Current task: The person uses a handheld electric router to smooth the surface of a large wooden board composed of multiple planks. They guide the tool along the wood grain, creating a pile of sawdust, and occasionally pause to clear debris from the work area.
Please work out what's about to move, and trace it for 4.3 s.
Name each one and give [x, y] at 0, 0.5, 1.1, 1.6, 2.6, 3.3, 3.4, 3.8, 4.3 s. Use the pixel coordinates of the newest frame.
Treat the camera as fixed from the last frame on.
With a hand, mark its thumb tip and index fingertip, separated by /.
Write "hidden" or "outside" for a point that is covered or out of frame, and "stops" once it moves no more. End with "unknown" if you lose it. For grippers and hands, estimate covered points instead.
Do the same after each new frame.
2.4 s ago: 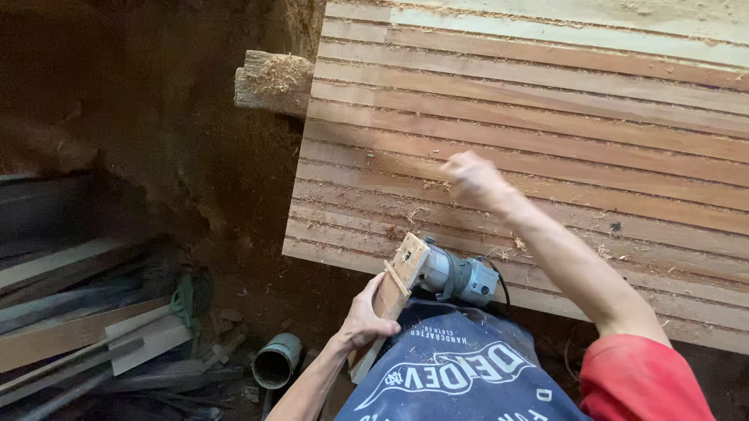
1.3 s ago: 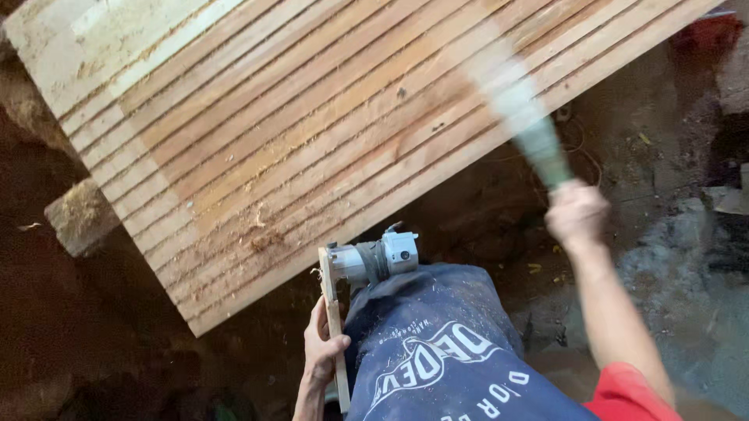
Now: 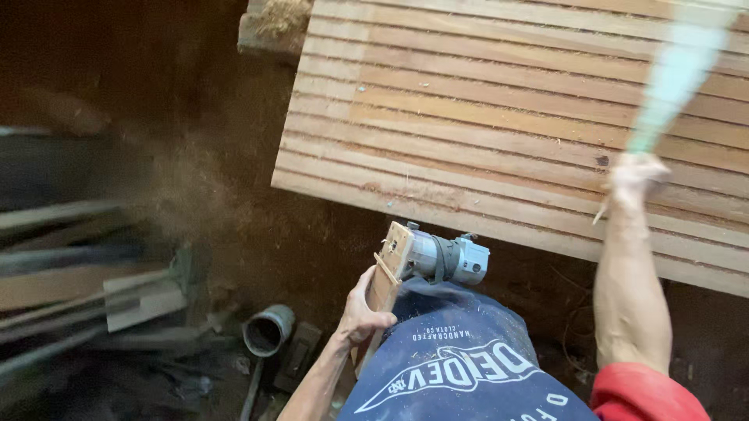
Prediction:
electric router with wooden guide base: [431, 257] [441, 210] [435, 185] [430, 178] [443, 187] [436, 190] [437, 192] stops
long thin wooden strip: [679, 64] [670, 77] [555, 23] [388, 41] [674, 101] [581, 129] [588, 148] [581, 153] [419, 155]
left hand: [392, 319]/[379, 264] [379, 236]/[390, 193] [373, 182]/[396, 159] [372, 183]/[394, 162] [380, 183]/[403, 162] [377, 183]/[396, 171] [378, 188]/[396, 174] [377, 204]/[392, 186] [372, 220]/[384, 190]
right hand: [615, 135]/[611, 126] [608, 132]/[629, 117] [510, 122]/[516, 104] [446, 106]/[441, 79] [586, 173]/[611, 162] [559, 260]/[580, 245] [547, 264]/[567, 247] [574, 272]/[592, 259] [525, 256]/[524, 237]

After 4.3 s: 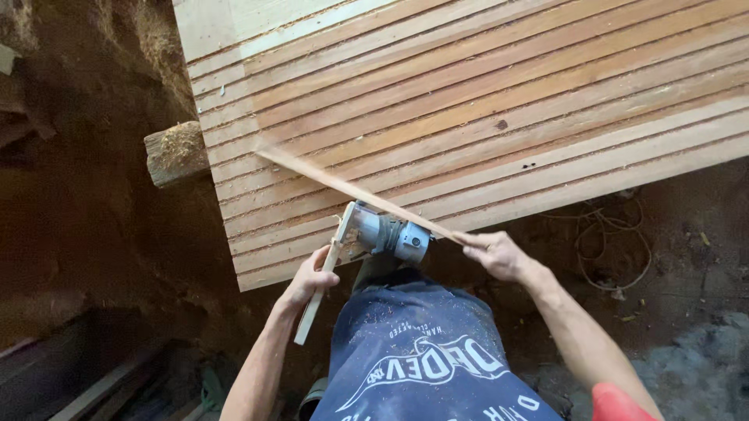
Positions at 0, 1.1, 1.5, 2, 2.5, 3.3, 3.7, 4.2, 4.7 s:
electric router with wooden guide base: [379, 230] [378, 240] [378, 238] [376, 231] [352, 220] [340, 239] [274, 307] [160, 341] [200, 119]
long thin wooden strip: [357, 193] [532, 74] [554, 82] [558, 79] [601, 122] [517, 128] stops
left hand: [335, 281]/[336, 246] [340, 291]/[337, 255] [339, 289]/[341, 256] [332, 275]/[336, 239] [301, 250]/[315, 214] [267, 261]/[298, 203] [214, 296]/[236, 245] [159, 294]/[119, 242] [175, 65]/[181, 26]
right hand: [480, 240]/[471, 224] [502, 186]/[503, 182] [522, 194]/[517, 195] [464, 195]/[462, 185] [515, 196]/[513, 193] [352, 281]/[342, 251] [289, 346]/[295, 291] [98, 397]/[151, 308] [165, 120]/[217, 110]

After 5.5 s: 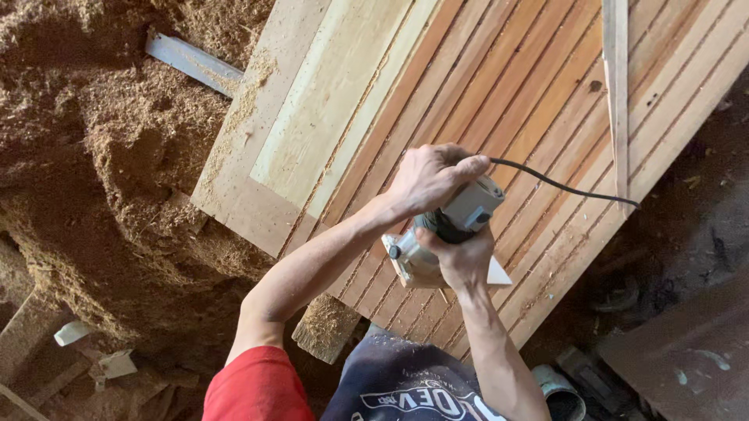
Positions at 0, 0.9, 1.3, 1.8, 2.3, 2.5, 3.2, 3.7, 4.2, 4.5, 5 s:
electric router with wooden guide base: [448, 222] [430, 276] [384, 303] [309, 325] [269, 297] [260, 284] [250, 276] [250, 272] [255, 267] [258, 264] [265, 258]
left hand: [483, 162]/[471, 162] [442, 228]/[439, 200] [393, 311]/[356, 249] [318, 352]/[314, 311] [277, 327]/[272, 291] [275, 307]/[261, 280] [265, 291]/[250, 260] [267, 287]/[249, 255] [273, 280]/[259, 262] [273, 279]/[259, 262] [278, 269]/[265, 252]
right hand: [421, 232]/[450, 200] [396, 281]/[443, 267] [354, 313]/[394, 297] [297, 366]/[317, 324] [315, 342]/[318, 310] [305, 329]/[307, 300] [299, 308]/[295, 285] [298, 304]/[298, 280] [293, 299]/[296, 273] [294, 292]/[300, 268] [299, 284]/[307, 259]

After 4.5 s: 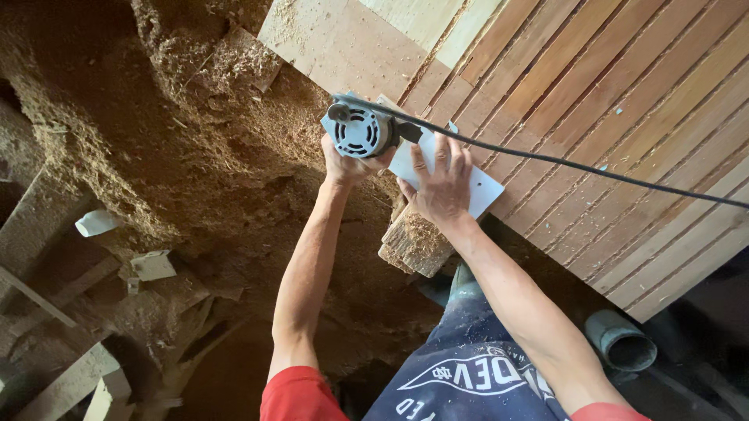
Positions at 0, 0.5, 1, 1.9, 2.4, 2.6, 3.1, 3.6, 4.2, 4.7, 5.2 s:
electric router with wooden guide base: [364, 131] [373, 122] [407, 58] outside outside outside outside outside outside outside outside
left hand: [393, 148]/[374, 121] [401, 133]/[384, 106] [441, 74]/[421, 41] [489, 6]/outside outside outside outside outside outside outside outside
right hand: [399, 181]/[416, 146] [408, 170]/[424, 135] [436, 125]/[457, 85] [463, 69]/[498, 5] [470, 59]/outside [473, 55]/outside outside outside outside outside outside

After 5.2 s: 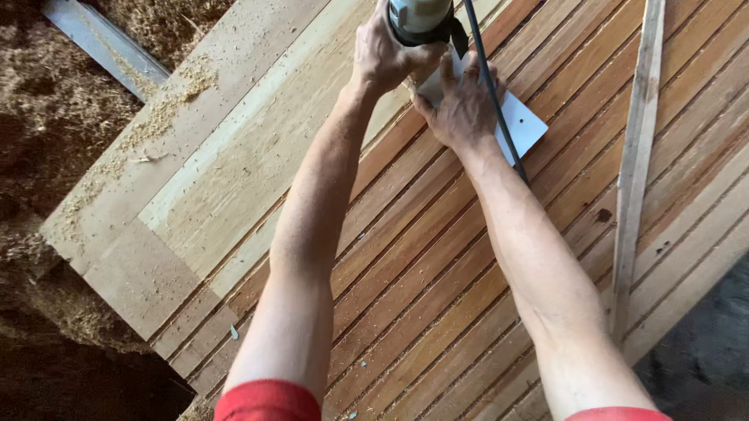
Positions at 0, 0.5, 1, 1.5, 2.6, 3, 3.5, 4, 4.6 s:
electric router with wooden guide base: [421, 19] [420, 26] outside outside outside outside outside outside outside
left hand: [440, 45]/outside [437, 41]/[412, 18] outside outside outside outside outside outside outside
right hand: [415, 97]/[447, 52] [414, 93]/[447, 48] [458, 51]/[494, 1] [489, 16]/outside outside outside outside outside outside

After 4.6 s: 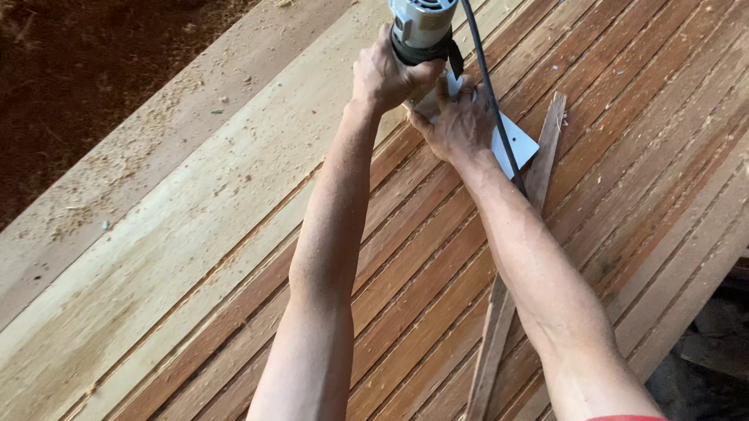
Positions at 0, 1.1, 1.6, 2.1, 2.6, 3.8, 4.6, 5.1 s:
electric router with wooden guide base: [421, 28] outside outside outside outside outside outside outside
left hand: [439, 63]/[402, 26] outside outside outside outside outside outside outside
right hand: [410, 116]/[441, 73] [487, 38]/outside [488, 42]/outside [500, 24]/outside outside outside outside outside

